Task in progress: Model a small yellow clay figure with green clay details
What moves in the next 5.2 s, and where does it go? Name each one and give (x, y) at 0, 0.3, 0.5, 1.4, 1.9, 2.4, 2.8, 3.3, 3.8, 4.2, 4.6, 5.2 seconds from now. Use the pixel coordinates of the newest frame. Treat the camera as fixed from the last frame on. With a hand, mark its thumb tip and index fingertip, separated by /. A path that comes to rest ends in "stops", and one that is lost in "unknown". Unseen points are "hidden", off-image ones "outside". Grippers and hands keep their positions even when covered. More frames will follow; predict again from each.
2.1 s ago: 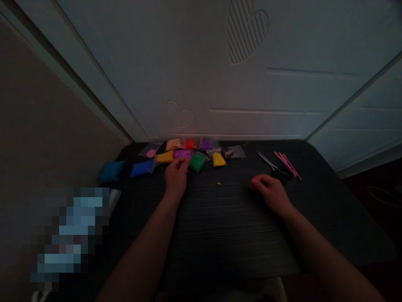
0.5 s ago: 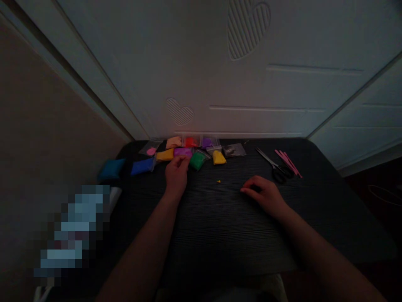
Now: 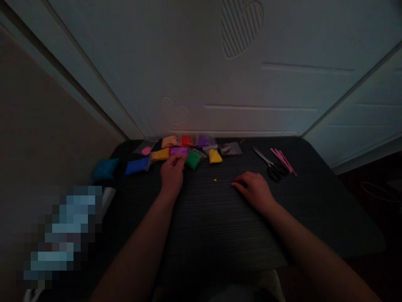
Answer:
right hand: (234, 184)/(235, 183) (236, 188)/(235, 180) (240, 190)/(236, 179) (238, 194)/(233, 186) (236, 195)/(232, 186) stops

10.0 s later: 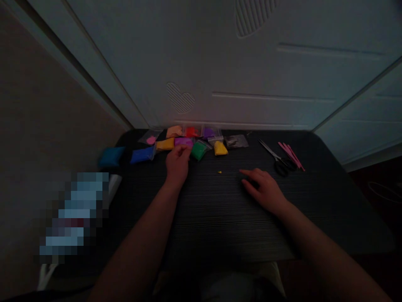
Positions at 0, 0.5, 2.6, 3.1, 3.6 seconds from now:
right hand: (245, 182)/(240, 172) (258, 169)/(256, 164) unknown

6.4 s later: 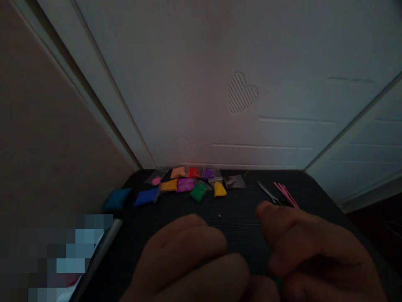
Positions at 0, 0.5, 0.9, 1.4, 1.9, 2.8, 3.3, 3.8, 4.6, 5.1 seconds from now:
small green clay piece: (277, 283) (271, 265) (268, 253) (264, 247) (264, 248) (260, 229) hidden hidden hidden hidden

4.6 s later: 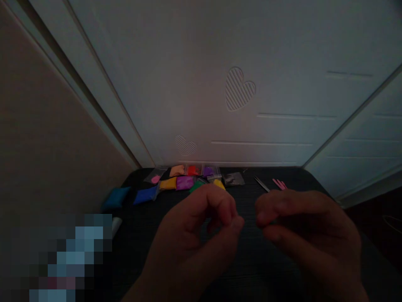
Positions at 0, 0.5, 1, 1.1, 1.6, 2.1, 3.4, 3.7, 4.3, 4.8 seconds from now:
left hand: (236, 217)/(229, 230) (235, 219)/(234, 227) (235, 222)/(233, 228) (234, 221)/(233, 228) (231, 216)/(231, 224) (230, 211)/(228, 222) (216, 200)/(216, 197) (212, 206)/(213, 203) stops
right hand: (263, 236)/(276, 212) (266, 230)/(277, 203) (278, 219)/(284, 195) (279, 215)/(285, 192) (301, 225)/(299, 196) (309, 232)/(311, 202) (246, 206)/(248, 207) (245, 207)/(244, 204) (246, 207)/(242, 203) (245, 209)/(244, 208)

